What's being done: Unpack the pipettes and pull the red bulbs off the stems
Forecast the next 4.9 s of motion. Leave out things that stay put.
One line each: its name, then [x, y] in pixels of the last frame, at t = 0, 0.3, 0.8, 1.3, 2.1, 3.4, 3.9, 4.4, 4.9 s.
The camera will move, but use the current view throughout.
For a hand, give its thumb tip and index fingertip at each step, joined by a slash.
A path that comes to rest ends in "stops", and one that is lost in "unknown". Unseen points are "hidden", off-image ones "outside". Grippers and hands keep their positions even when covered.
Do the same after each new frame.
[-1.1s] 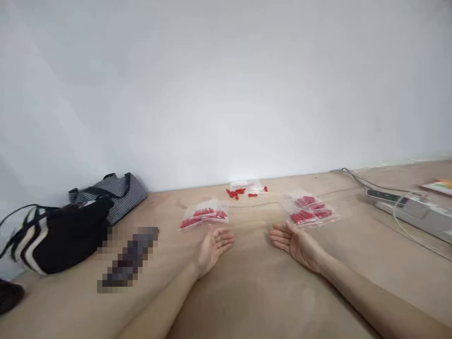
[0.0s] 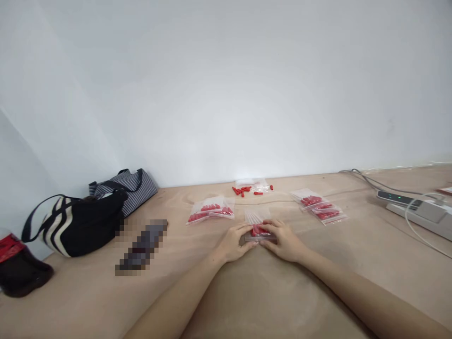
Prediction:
left hand: [255, 244]/[257, 228] [255, 242]/[259, 238] [252, 231]/[247, 232] [254, 231]/[245, 222] [257, 230]/[246, 224] [258, 240]/[250, 223] [237, 232]/[236, 220] [236, 227]/[236, 229] [245, 235]/[243, 231]
right hand: [262, 243]/[256, 228] [263, 245]/[254, 228] [261, 233]/[257, 235] [258, 238]/[253, 238] [261, 232]/[260, 239] [262, 228]/[262, 235] [263, 228]/[259, 219] [269, 229]/[262, 228] [263, 242]/[256, 229]

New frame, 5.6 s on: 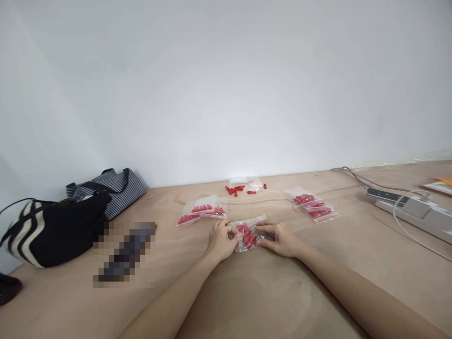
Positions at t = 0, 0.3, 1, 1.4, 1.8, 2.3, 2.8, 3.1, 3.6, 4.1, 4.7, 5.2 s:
clear zip bag of pipettes: [249, 233] [248, 233] [251, 231] [252, 229] [257, 231] [258, 231] [272, 222] [266, 223] [265, 228] [265, 227] [267, 228] [277, 225]
pipette with red bulb: hidden hidden hidden hidden hidden [249, 225] [239, 219] stops
pipette with red bulb: hidden hidden hidden hidden hidden hidden hidden hidden hidden hidden [259, 227] [244, 224]
left hand: [241, 236]/[238, 237] [237, 236]/[236, 237] [233, 231]/[237, 225] [236, 229]/[241, 223] [239, 234]/[245, 227] [239, 228]/[242, 228] [233, 223]/[235, 219] [247, 226]/[252, 223] [249, 228]/[252, 233] [246, 230]/[252, 229] [248, 232]/[252, 232] [236, 225]/[239, 224]
right hand: [258, 243]/[252, 232] [265, 232]/[261, 237] [265, 228]/[265, 218] [267, 230]/[269, 221] [270, 223]/[271, 225] [276, 217]/[276, 222] [290, 211]/[289, 215] [286, 216]/[282, 218] [284, 218]/[281, 222] [281, 217]/[278, 221] [285, 215]/[283, 218] [293, 213]/[291, 214]

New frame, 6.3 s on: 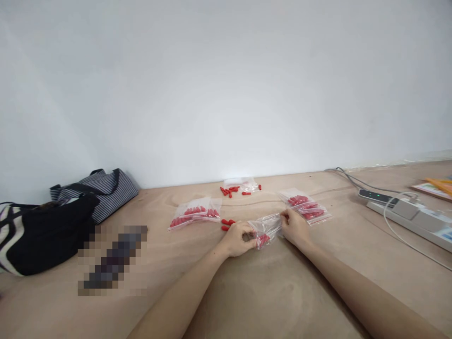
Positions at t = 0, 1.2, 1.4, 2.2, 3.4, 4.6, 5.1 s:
clear zip bag of pipettes: [269, 230] [282, 224] [293, 220] [279, 202] [282, 201] stops
clear zip bag of pipettes: [196, 210] [196, 210] [196, 210] [196, 210] [196, 210] [194, 211] [186, 223]
bunch of red-bulb pipettes: [263, 236] [247, 232] [248, 232] [243, 229] [240, 225] stops
left hand: [260, 242]/[263, 237] [236, 236]/[239, 233] [244, 242]/[239, 233] [242, 235]/[242, 222] [246, 234]/[242, 222] [206, 219]/[208, 213] [196, 227]/[206, 222]
right hand: [285, 218]/[281, 218] [299, 210]/[296, 209] [311, 205]/[309, 205] [291, 192]/[291, 187] [248, 232]/[249, 226] [249, 240]/[246, 224] [262, 245]/[255, 239]

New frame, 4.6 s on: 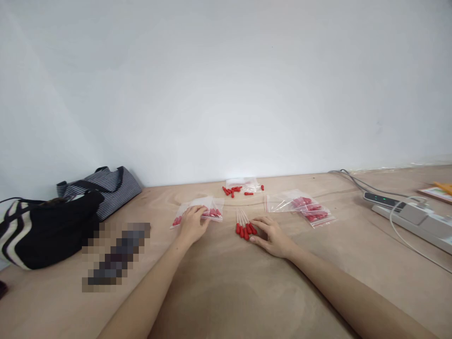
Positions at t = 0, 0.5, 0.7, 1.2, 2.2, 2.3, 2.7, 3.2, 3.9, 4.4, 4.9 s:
clear zip bag of pipettes: [197, 210] [189, 222] [206, 247] [212, 259] [217, 258] [218, 258] stops
left hand: [209, 218]/[210, 212] [198, 226]/[209, 222] [220, 254]/[225, 258] [233, 255]/[231, 263] [235, 253]/[238, 259] [234, 252]/[237, 256] [234, 262]/[236, 240] unknown
right hand: [252, 240]/[248, 224] [265, 246]/[258, 240] [263, 247]/[255, 242] [249, 255]/[246, 260] [244, 252]/[247, 263] [245, 254]/[246, 264] [247, 253]/[248, 253] [234, 271]/[233, 254] [238, 277]/[236, 250] [233, 281]/[229, 259] [234, 276]/[238, 261]

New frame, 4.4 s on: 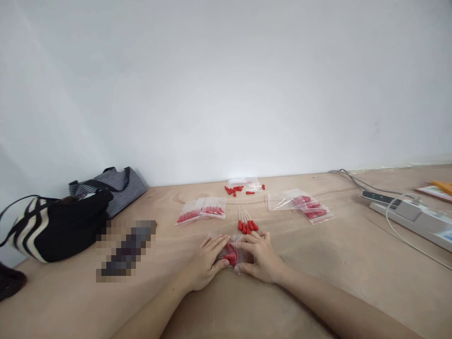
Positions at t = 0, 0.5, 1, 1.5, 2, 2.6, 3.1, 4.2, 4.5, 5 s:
clear zip bag of pipettes: [223, 253] [224, 253] [224, 253] [225, 254] [226, 254] [234, 249] [233, 251] stops
pair of red-bulb pipettes: hidden hidden hidden hidden hidden [243, 247] [244, 248] [264, 214] [259, 223] [257, 222]
left hand: [230, 261]/[232, 239] [229, 262]/[232, 239] [230, 263]/[232, 241] [229, 263]/[233, 241] [228, 262]/[231, 241] [224, 257]/[232, 243] [225, 257]/[231, 243] [221, 267]/[228, 246] stops
right hand: [236, 273]/[232, 252] [237, 268]/[241, 255] [236, 270]/[237, 255] [242, 259]/[240, 252] [240, 258]/[236, 258] [253, 250]/[253, 255] [248, 251]/[242, 247] [264, 216]/[265, 218] [261, 221]/[263, 226] [252, 251]/[252, 252]

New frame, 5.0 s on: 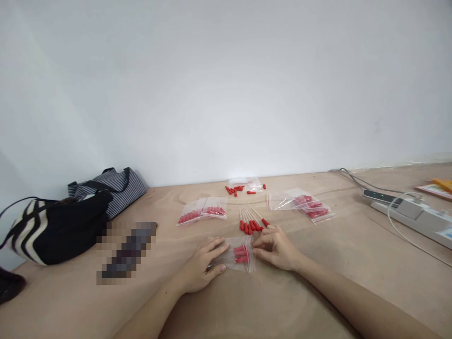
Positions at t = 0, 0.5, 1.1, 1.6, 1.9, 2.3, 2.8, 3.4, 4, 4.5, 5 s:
clear zip bag of pipettes: [234, 254] [233, 256] [235, 255] [235, 252] [235, 252] [235, 253] [235, 252] [239, 258] [293, 199] [279, 203] [282, 210]
clear zip bag of pipettes: [215, 208] [215, 208] [215, 208] [215, 208] [215, 208] [215, 208] [215, 208] [215, 208] [215, 208] [213, 209] [214, 226]
small bunch of red-bulb pipettes: [236, 254] [238, 257] [247, 250] [282, 214] [275, 213] [269, 218] [264, 221] stops
right hand: [254, 251]/[255, 252] [245, 275]/[240, 255] [245, 261]/[243, 254] [286, 219]/[282, 213] [272, 215]/[273, 215] [265, 222]/[264, 221] [267, 225]/[267, 223] [257, 254]/[244, 257] [305, 199]/[302, 193] [290, 210]/[287, 205] [288, 210]/[286, 208]

